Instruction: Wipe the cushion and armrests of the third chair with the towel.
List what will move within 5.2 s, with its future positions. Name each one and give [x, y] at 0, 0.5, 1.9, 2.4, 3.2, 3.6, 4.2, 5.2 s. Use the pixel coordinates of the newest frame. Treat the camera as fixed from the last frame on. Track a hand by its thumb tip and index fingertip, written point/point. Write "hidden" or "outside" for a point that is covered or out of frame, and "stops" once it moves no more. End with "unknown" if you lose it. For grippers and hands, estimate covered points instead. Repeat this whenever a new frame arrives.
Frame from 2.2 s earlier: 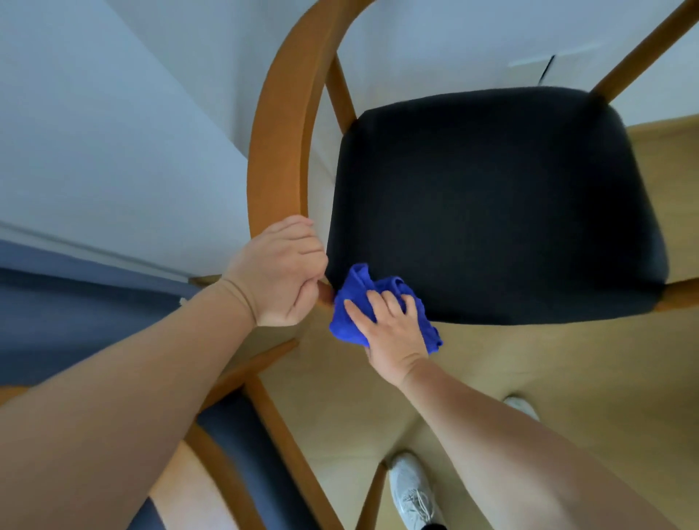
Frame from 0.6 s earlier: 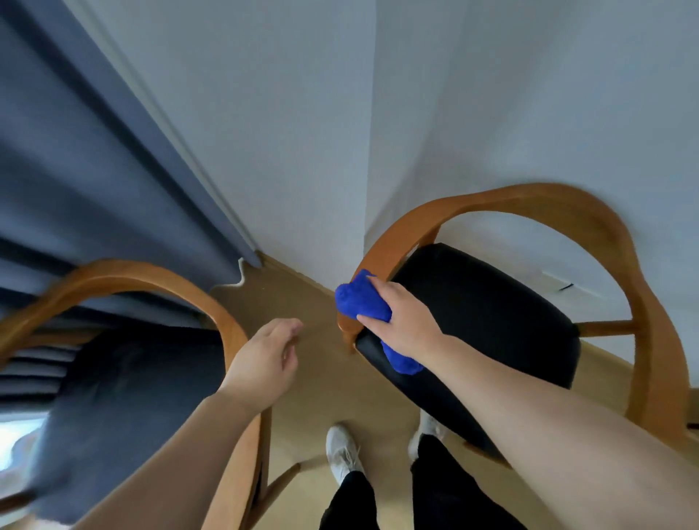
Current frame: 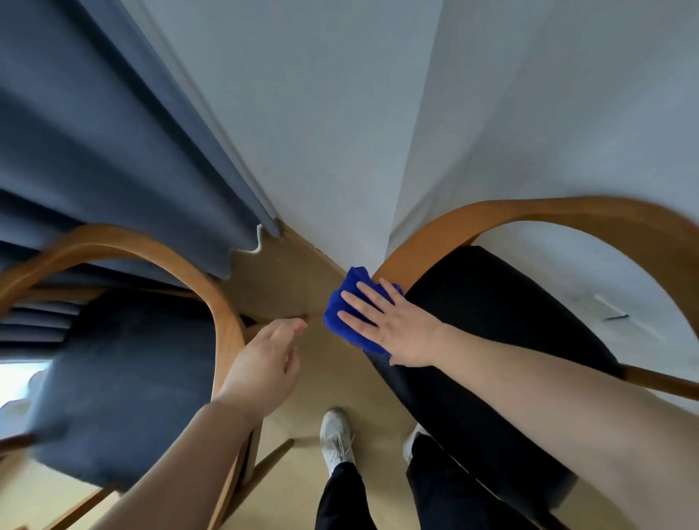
blue towel: [358, 313] [363, 307] [550, 208] [626, 221] outside outside outside outside
left hand: [292, 349]/[304, 324] [316, 324]/[329, 305] [444, 273]/[458, 256] [489, 275]/[507, 257] [579, 295]/[602, 282] [596, 310]/[617, 298] [599, 352]/[622, 343] [516, 378]/[540, 365]
right hand: [385, 357]/[342, 305] [386, 330]/[338, 308] [557, 240]/[542, 187] [627, 255]/[616, 198] outside outside outside outside

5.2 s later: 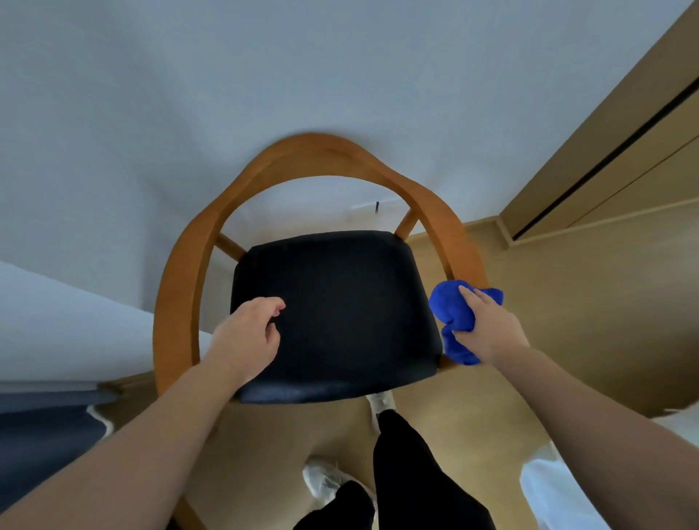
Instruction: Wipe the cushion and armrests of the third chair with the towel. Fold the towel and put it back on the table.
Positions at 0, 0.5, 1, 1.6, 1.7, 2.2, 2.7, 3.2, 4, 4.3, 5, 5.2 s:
blue towel: [459, 316] [348, 183] [290, 179] [351, 192] [362, 190] [260, 195] [239, 265] [58, 331] hidden hidden hidden hidden
left hand: [274, 320]/[282, 296] [209, 281]/[188, 248] [213, 298]/[194, 261] [208, 293]/[192, 257] [209, 290]/[193, 256] [207, 287]/[192, 251] [194, 278]/[188, 255] [5, 347]/outside unknown
right hand: [456, 325]/[463, 281] [342, 197]/[365, 166] [271, 202]/[303, 171] [335, 202]/[370, 184] [346, 199]/[387, 185] [250, 218]/[271, 181] [245, 279]/[241, 234] [93, 352]/outside unknown

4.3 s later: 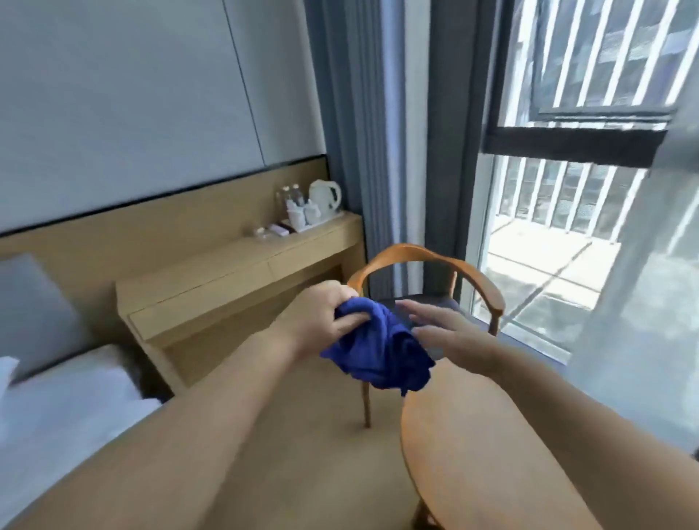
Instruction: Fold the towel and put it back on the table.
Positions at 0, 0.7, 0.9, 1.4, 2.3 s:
blue towel: [378, 348] [219, 296] [198, 291] [171, 274] [179, 270]
left hand: [374, 315]/[360, 323] [194, 286]/[193, 278] [174, 282]/[177, 274] [145, 276]/[150, 274] [159, 266]/[156, 262]
right hand: [416, 339]/[395, 309] [235, 262]/[226, 270] [201, 279]/[206, 272] [183, 258]/[181, 260] [188, 259]/[186, 247]

